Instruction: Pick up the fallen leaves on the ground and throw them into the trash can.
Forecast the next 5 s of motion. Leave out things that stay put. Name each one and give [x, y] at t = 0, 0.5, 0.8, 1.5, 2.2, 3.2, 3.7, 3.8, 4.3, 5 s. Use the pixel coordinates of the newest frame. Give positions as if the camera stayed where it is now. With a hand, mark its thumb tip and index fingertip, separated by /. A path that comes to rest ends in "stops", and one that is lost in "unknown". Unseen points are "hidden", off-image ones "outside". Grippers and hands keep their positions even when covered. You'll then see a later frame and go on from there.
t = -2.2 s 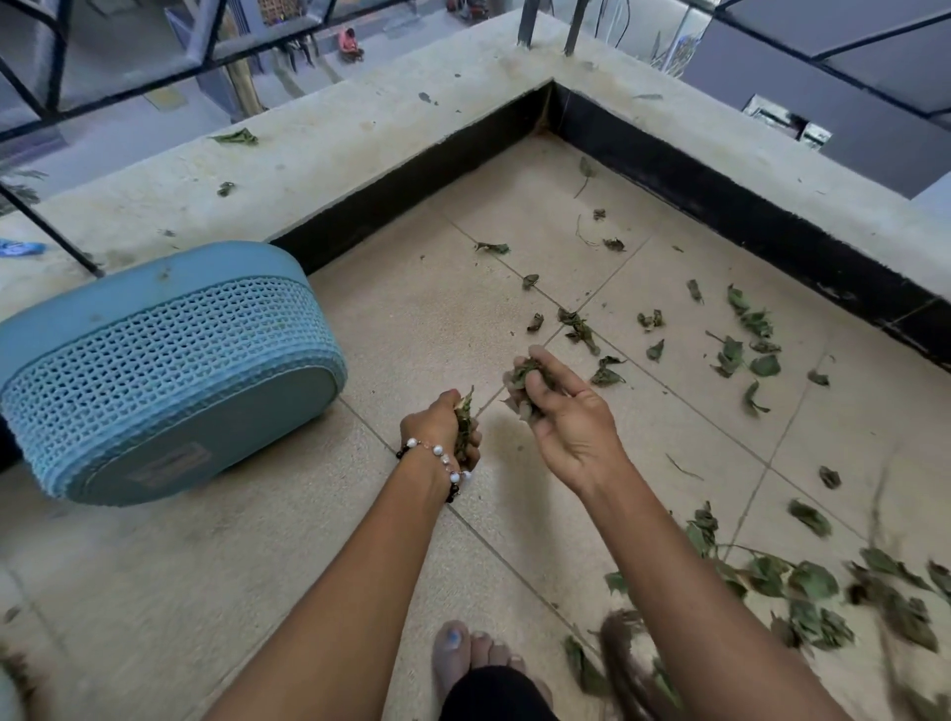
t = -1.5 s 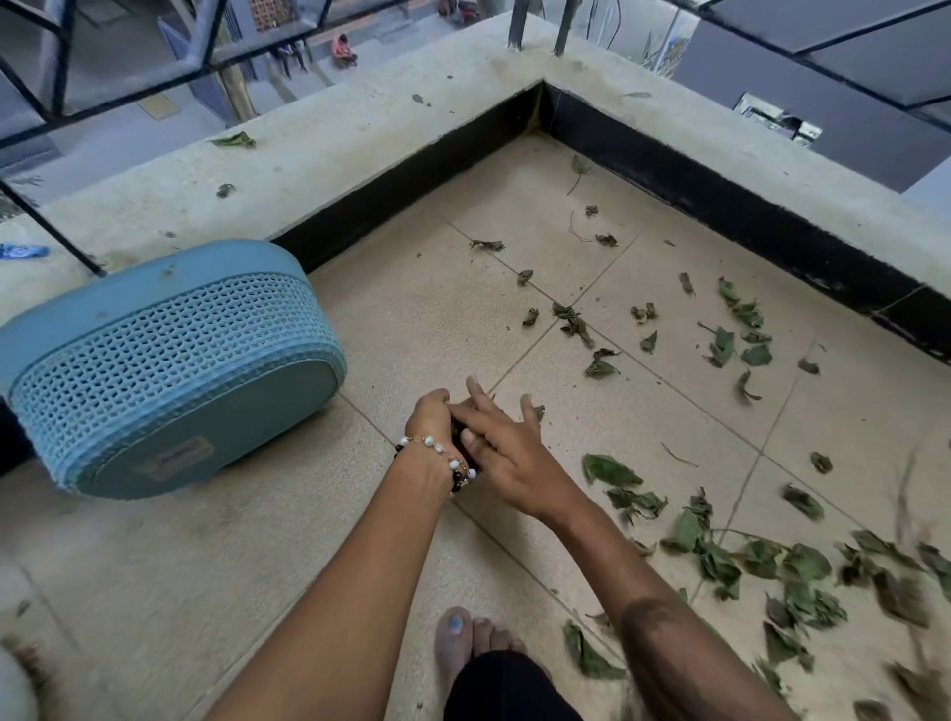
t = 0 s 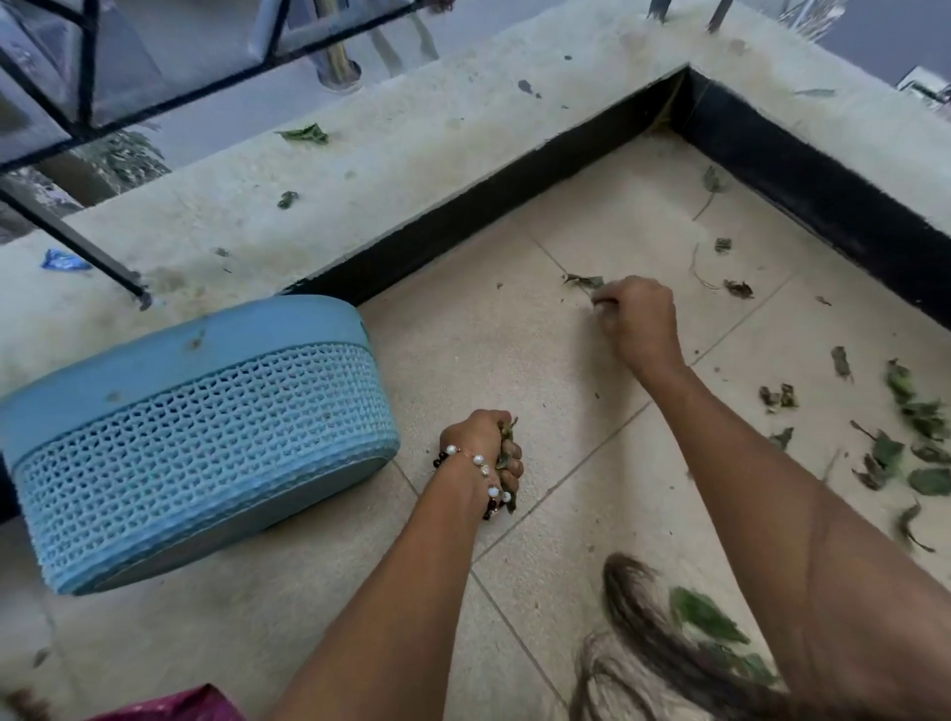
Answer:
bunch of dry leaves: [507, 461] [504, 452] [500, 434] outside hidden outside outside outside hidden hidden
right hand: [613, 304]/[594, 296] [583, 345]/[572, 342] [576, 425]/[579, 401] unknown

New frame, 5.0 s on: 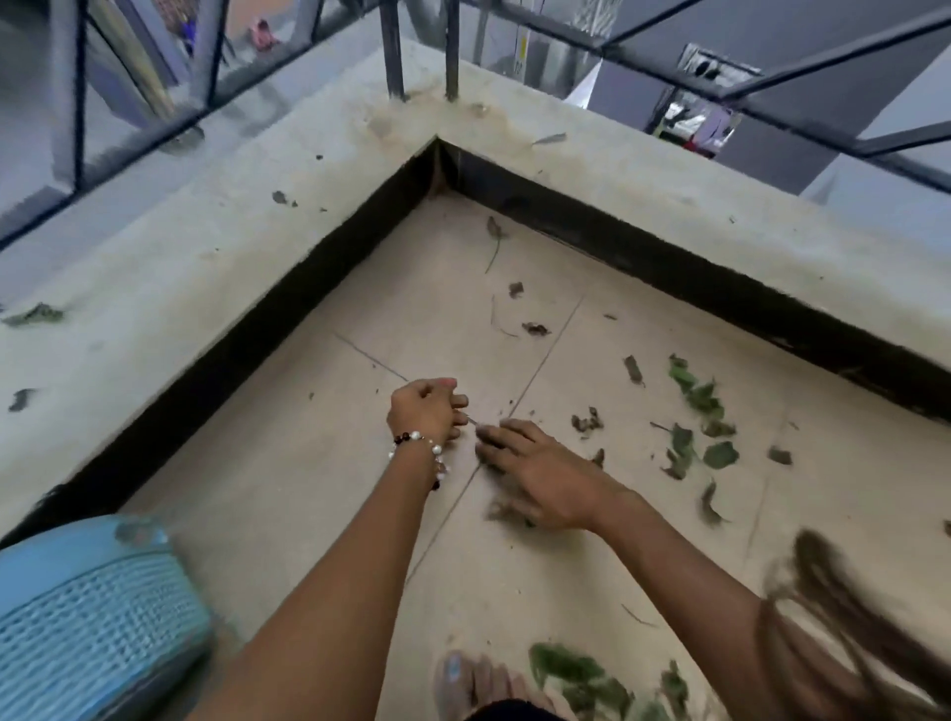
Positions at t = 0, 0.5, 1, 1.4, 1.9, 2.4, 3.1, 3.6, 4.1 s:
left hand: [447, 386]/[456, 389] [450, 410]/[455, 413] [470, 365]/[501, 393] [423, 366]/[427, 379] [429, 370]/[427, 372] [432, 367]/[428, 370] [425, 364]/[426, 367] [485, 391]/[514, 410] [490, 384]/[501, 407]
right hand: [491, 500]/[476, 437] [546, 510]/[527, 497] [471, 420]/[455, 416] [511, 341]/[520, 312] [531, 284]/[520, 270] [501, 241]/[499, 225] [507, 321]/[496, 319] [498, 429]/[487, 435] [517, 370]/[518, 364]

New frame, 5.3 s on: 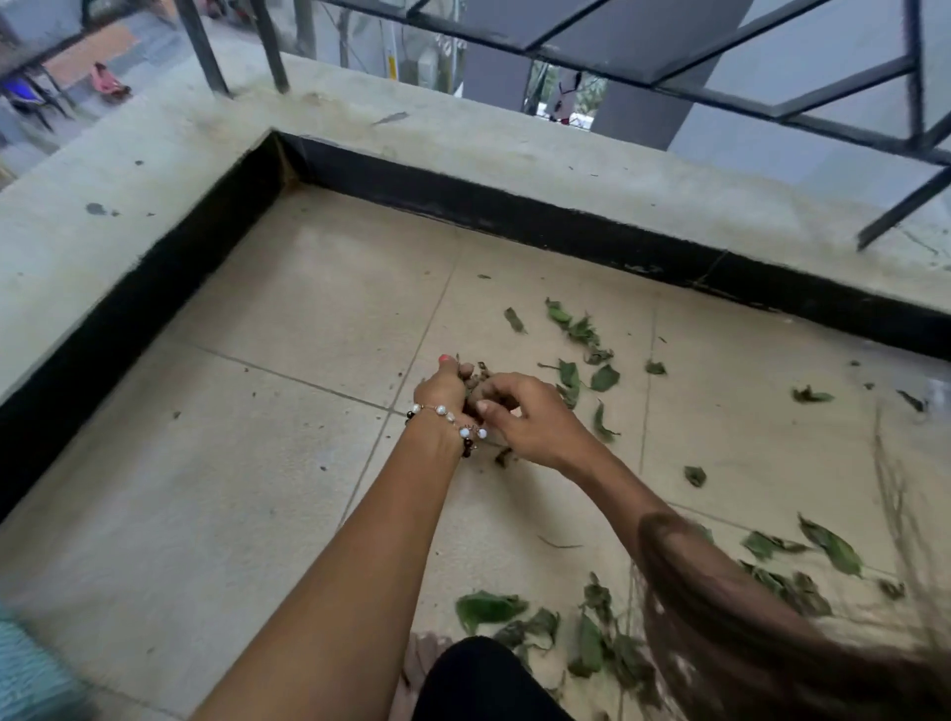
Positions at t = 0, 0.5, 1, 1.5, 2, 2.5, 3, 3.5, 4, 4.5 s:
bunch of dry leaves and stems: [468, 389] [471, 364] [423, 344] [416, 367] [480, 406] [457, 417] [454, 415] [468, 417] [480, 406] [483, 421]
left hand: [452, 357]/[476, 373] [468, 326]/[478, 352] [419, 330]/[428, 342] [413, 353]/[423, 362] [478, 375]/[489, 373] [452, 393]/[463, 401] [457, 382]/[464, 398] [466, 378]/[483, 398] [466, 373]/[487, 396] [478, 389]/[491, 415]
right hand: [485, 407]/[472, 412] [482, 324]/[507, 307] [486, 341]/[486, 312] [511, 417]/[478, 391] [492, 391]/[469, 361] [521, 426]/[498, 401] [525, 395]/[515, 388] [521, 375]/[518, 361] [475, 436]/[465, 356] [530, 450]/[539, 396]

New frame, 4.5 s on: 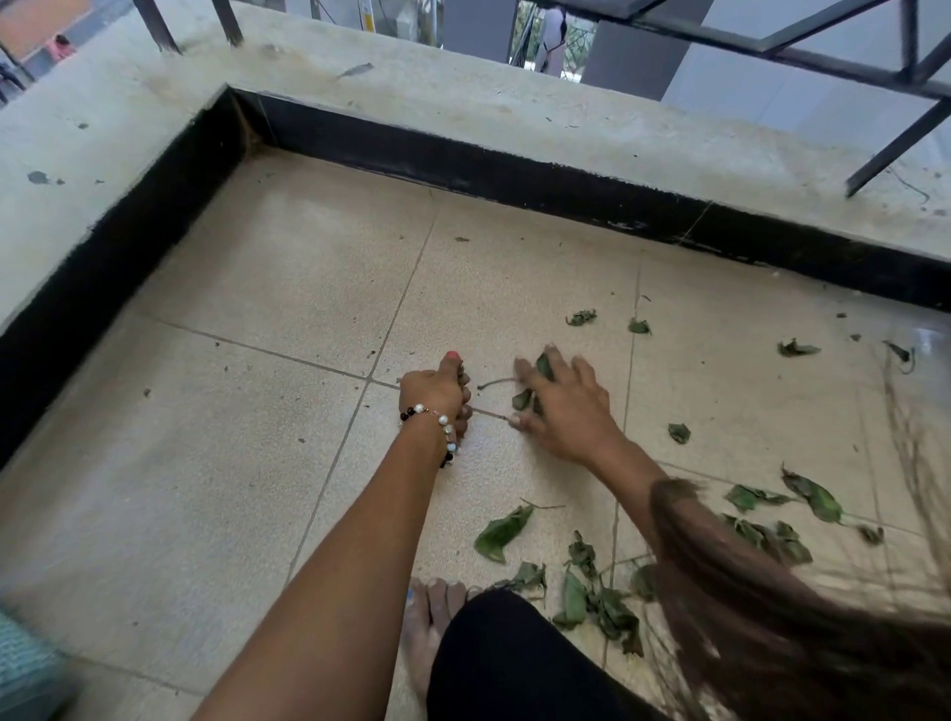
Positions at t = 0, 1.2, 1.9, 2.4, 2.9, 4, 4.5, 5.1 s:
bunch of dry leaves and stems: [462, 387] [524, 386] [468, 375] [467, 318] outside outside stops
left hand: [456, 355]/[470, 380] [509, 329]/[526, 353] [463, 317]/[481, 332] [450, 206]/[488, 219] unknown
right hand: [512, 414]/[521, 360] [554, 337]/[508, 367] [578, 344]/[569, 343] [600, 274]/[580, 234] unknown

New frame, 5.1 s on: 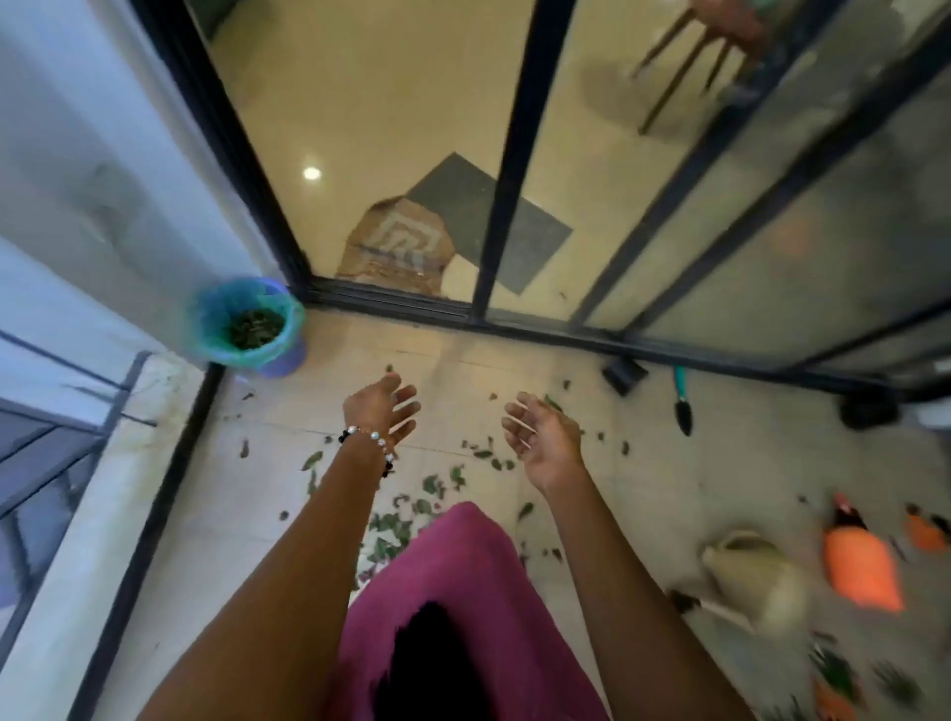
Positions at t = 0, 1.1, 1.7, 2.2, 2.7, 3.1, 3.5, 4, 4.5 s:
bunch of green leaves: hidden [574, 465] [574, 465] [574, 465] [570, 462] [568, 462] [561, 445] [535, 438] [527, 435]
left hand: [402, 380]/[407, 382] [637, 411]/[637, 414] [564, 422]/[566, 423] [580, 415]/[586, 430] [544, 419]/[553, 431] [543, 426]/[554, 437] [552, 421]/[570, 437] [528, 424]/[535, 430] [518, 416]/[527, 425]
right hand: [521, 401]/[513, 403] [702, 454]/[696, 449] [622, 448]/[624, 440] [596, 430]/[591, 427] [569, 451]/[565, 436] [575, 475]/[565, 462] [562, 440]/[560, 433] [553, 452]/[564, 439] [546, 439]/[548, 436]

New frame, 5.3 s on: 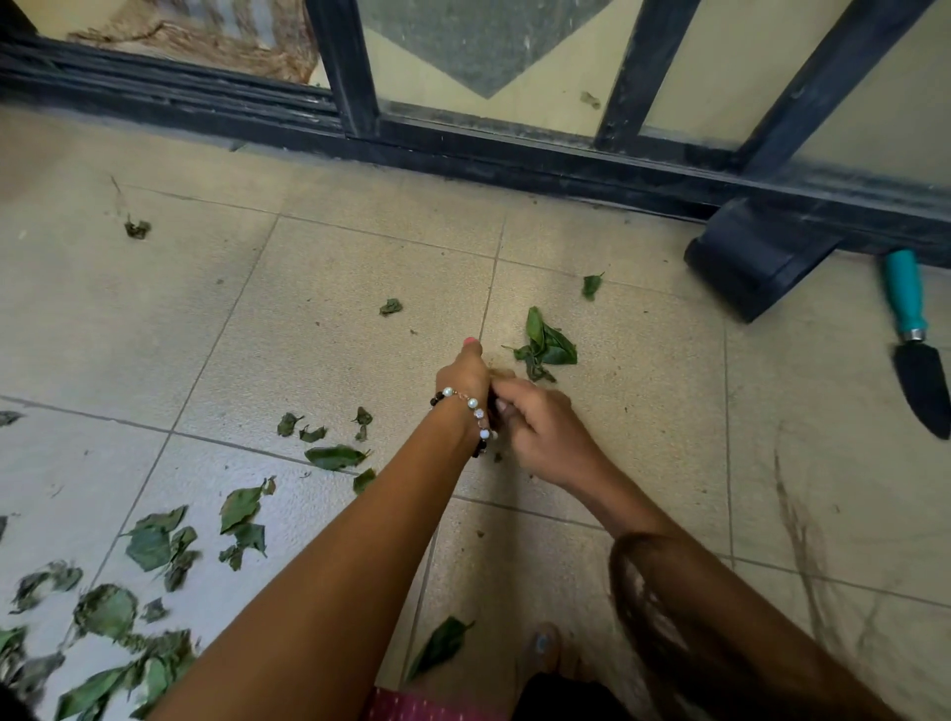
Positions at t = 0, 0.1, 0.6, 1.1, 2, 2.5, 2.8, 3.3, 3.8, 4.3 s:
bunch of green leaves: [492, 401] [492, 394] [467, 387] [514, 377] [438, 349] [318, 359] [316, 374] [305, 379] [316, 381] [394, 237]
left hand: [479, 339]/[506, 371] [478, 336]/[498, 362] [461, 345]/[469, 368] [490, 338]/[517, 360] [426, 314]/[432, 332] [301, 330]/[309, 344] [298, 343]/[309, 357] [283, 345]/[298, 361] [296, 348]/[306, 364] [320, 214]/[360, 216]
right hand: [499, 403]/[471, 397] [505, 387]/[477, 371] [511, 411]/[502, 355] [523, 354]/[521, 329] [577, 329]/[555, 324] [382, 340]/[369, 300] [388, 389]/[383, 356] [336, 511]/[329, 421] [394, 414]/[381, 419] [414, 184]/[402, 163]

